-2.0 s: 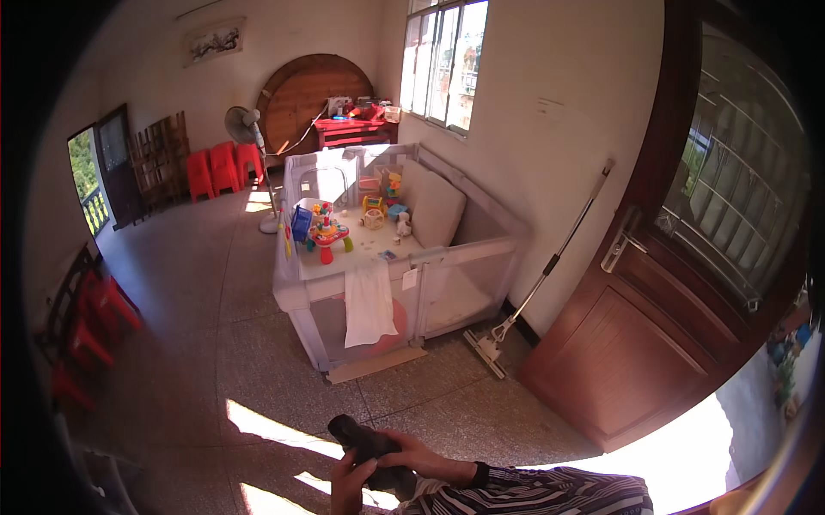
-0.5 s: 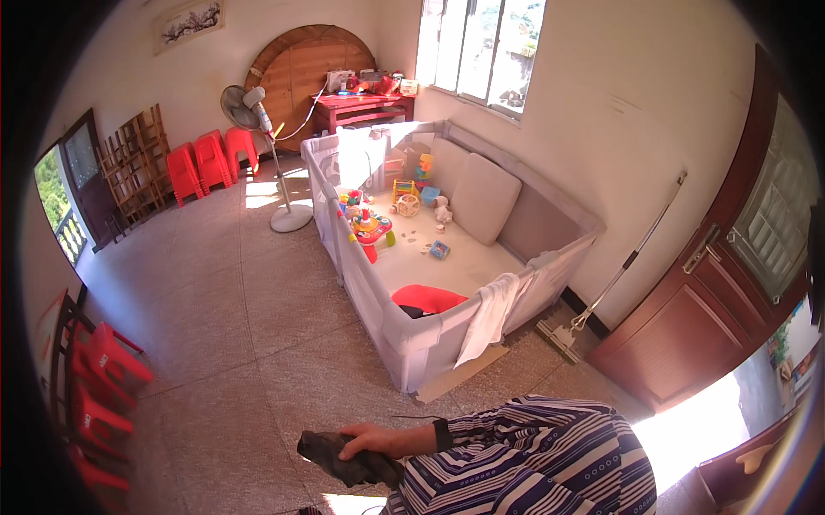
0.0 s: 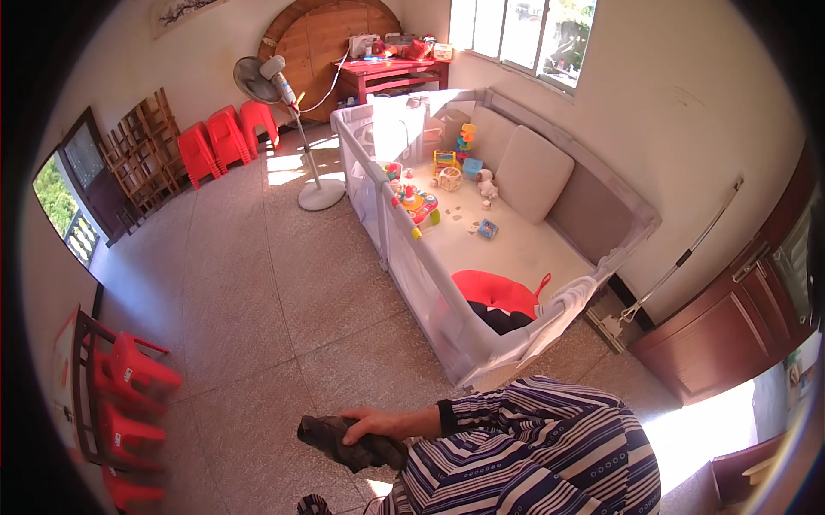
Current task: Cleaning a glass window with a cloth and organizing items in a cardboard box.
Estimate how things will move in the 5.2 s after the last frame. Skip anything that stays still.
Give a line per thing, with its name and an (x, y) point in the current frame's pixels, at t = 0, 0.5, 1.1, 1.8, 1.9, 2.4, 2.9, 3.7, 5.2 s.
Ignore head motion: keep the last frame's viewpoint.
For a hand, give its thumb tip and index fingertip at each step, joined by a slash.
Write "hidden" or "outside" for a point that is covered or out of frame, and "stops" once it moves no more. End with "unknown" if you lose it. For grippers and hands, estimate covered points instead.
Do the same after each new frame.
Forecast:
dark cleaning cloth: (351, 444) (296, 370) (243, 292) (234, 217) (240, 213) (252, 170) (296, 142) (354, 143) (345, 137)
right hand: (345, 440)/(331, 430) (296, 365)/(290, 363) (241, 287)/(243, 288) (233, 209)/(234, 218) (240, 205)/(242, 214) (253, 166)/(255, 169) (295, 138)/(302, 141) (351, 142)/(361, 140) (338, 142)/(348, 136)

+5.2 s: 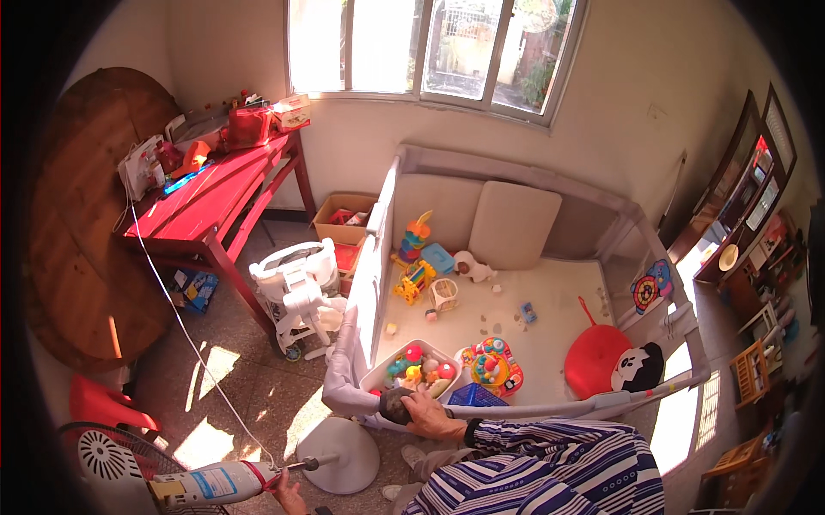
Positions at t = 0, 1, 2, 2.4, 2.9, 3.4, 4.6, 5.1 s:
white pedestal fan: (251, 479) (257, 473) (264, 466) (262, 462) (262, 466) (244, 468) (223, 502) outside
left hand: (288, 475)/(277, 472) (294, 477)/(290, 471) (291, 467)/(291, 463) (293, 460)/(285, 453) (292, 464)/(281, 457) (278, 467)/(267, 459) (251, 491)/(242, 487) (246, 505)/(241, 502)
right hand: (410, 423)/(404, 399) (407, 415)/(404, 397) (412, 407)/(409, 394) (410, 406)/(408, 394) (413, 407)/(410, 393) (415, 406)/(411, 389) (421, 405)/(416, 385) (422, 409)/(419, 391)

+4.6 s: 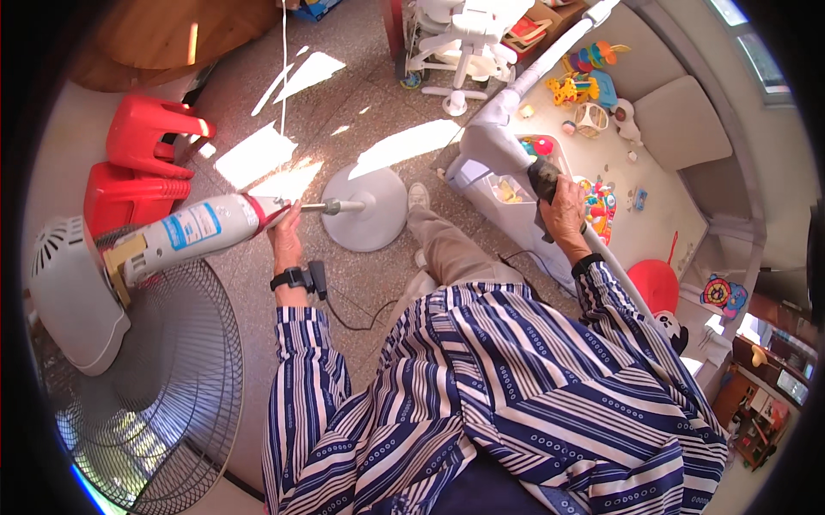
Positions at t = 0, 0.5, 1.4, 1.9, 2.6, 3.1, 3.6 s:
dark cleaning cloth: (548, 187) (546, 191) (546, 206) (546, 207) (526, 119) (530, 128) (531, 125)
white pedestal fan: (251, 214) (245, 238) (239, 278) hidden hidden hidden hidden
left hand: (296, 204)/(286, 197) (279, 222)/(273, 217) (294, 249)/(301, 260) (353, 128)/(350, 136) (346, 56)/(347, 64) (449, 10)/(456, 15) (453, 37)/(458, 30)
right hand: (548, 198)/(560, 176) (544, 203)/(556, 185) (546, 228)/(559, 202) (542, 224)/(559, 199) (527, 119)/(551, 118) stops

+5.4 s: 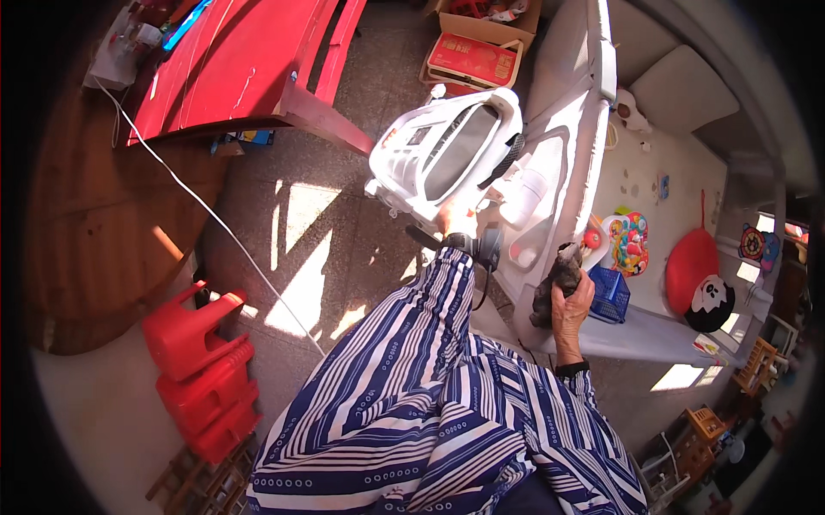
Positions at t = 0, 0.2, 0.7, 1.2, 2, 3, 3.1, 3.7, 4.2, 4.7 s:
white folded baby stroller: (449, 157) (439, 166) (432, 192) (426, 195) (428, 189) (420, 196) (414, 202) (388, 233) (347, 227) (316, 228)
left hand: (457, 194)/(465, 201) (448, 207)/(458, 212) (411, 232)/(425, 233) (390, 234)/(406, 232) (396, 241)/(399, 247) (454, 210)/(445, 223) (447, 213)/(439, 226) (370, 234)/(364, 242) (318, 246)/(310, 253) (280, 250)/(276, 248)
right hand: (558, 282)/(578, 267) (558, 283)/(578, 268) (557, 281)/(578, 265) (554, 283)/(576, 266) (561, 275)/(583, 261) (567, 273)/(589, 260) (566, 274)/(588, 260) (559, 272)/(580, 257) (565, 273)/(585, 258) (575, 275)/(595, 260)

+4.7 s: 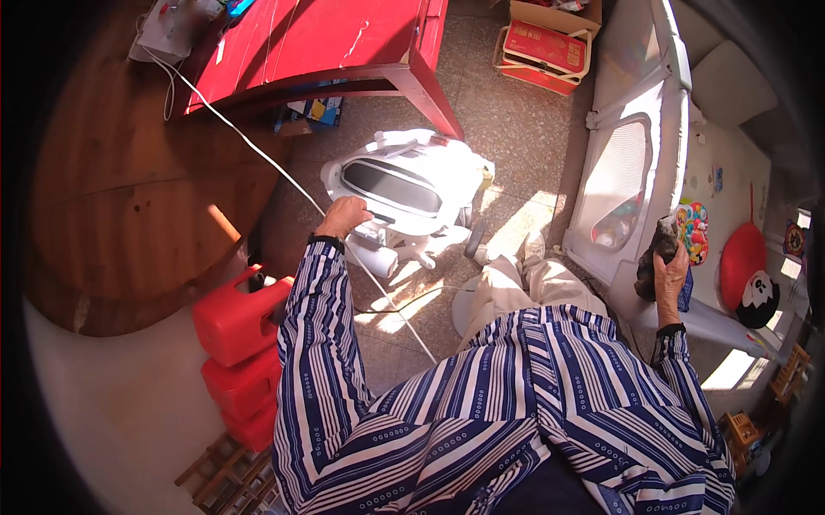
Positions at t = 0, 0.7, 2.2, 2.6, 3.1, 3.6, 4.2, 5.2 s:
dark cleaning cloth: (657, 257) (677, 255) (515, 98) (359, 47) (351, 56) (373, 53) (341, 47) (398, 49)
white folded baby stroller: (406, 196) (394, 195) (383, 201) (393, 195) (390, 199) (374, 193) (343, 164) (385, 153)
left hand: (370, 215)/(364, 213) (356, 231)/(357, 226) (369, 214)/(371, 215) (354, 219)/(368, 215) (349, 216)/(360, 221) (321, 213)/(330, 216) (276, 181)/(279, 189) (348, 156)/(349, 164)
right hand: (660, 252)/(677, 239) (675, 259)/(684, 236) (518, 104)/(504, 68) (358, 50)/(346, 18) (353, 56)/(335, 27) (381, 52)/(360, 22) (355, 64)/(351, 33) (391, 80)/(402, 43)

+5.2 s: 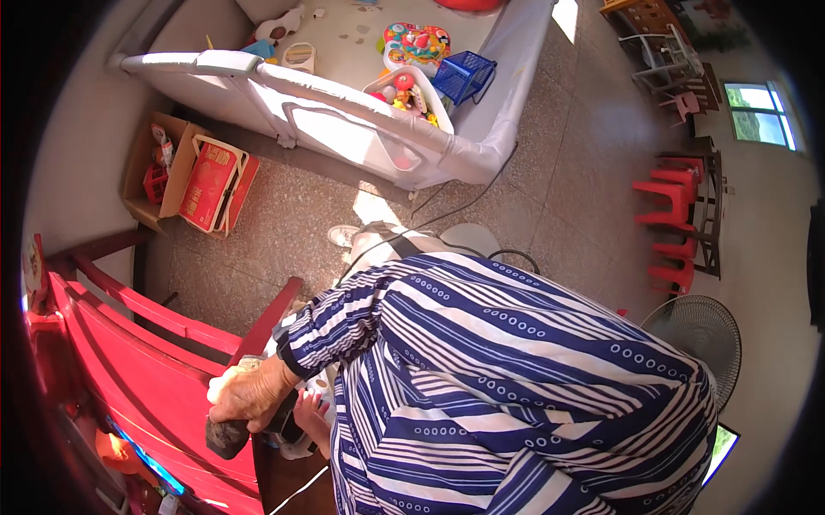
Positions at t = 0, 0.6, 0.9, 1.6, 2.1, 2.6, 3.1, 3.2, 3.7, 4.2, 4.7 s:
dark cleaning cloth: (239, 422) (247, 459) (236, 460) (125, 362) (185, 70) (207, 62) (169, 100) (173, 101) (158, 120) (139, 123) hidden
white folded baby stroller: (303, 386) (290, 361) (283, 344) hidden hidden hidden hidden hidden hidden hidden hidden
left hand: (303, 411)/(310, 411) (288, 374)/(294, 374) (288, 375)/(294, 373) (188, 313)/(196, 308) (148, 334)/(153, 330) (157, 325)/(160, 320) (166, 327)/(168, 321) (164, 325)/(167, 320) (169, 328)/(173, 321) (168, 331)/(173, 327) (130, 306)/(139, 299)
right hand: (260, 429)/(233, 418) (272, 463)/(237, 450) (257, 457)/(213, 447) (128, 369)/(118, 351) (174, 70)/(181, 51) (194, 62)/(204, 42) (161, 101)/(165, 80) (165, 103)/(169, 82) (155, 125)/(158, 103) (133, 127)/(135, 108) unknown

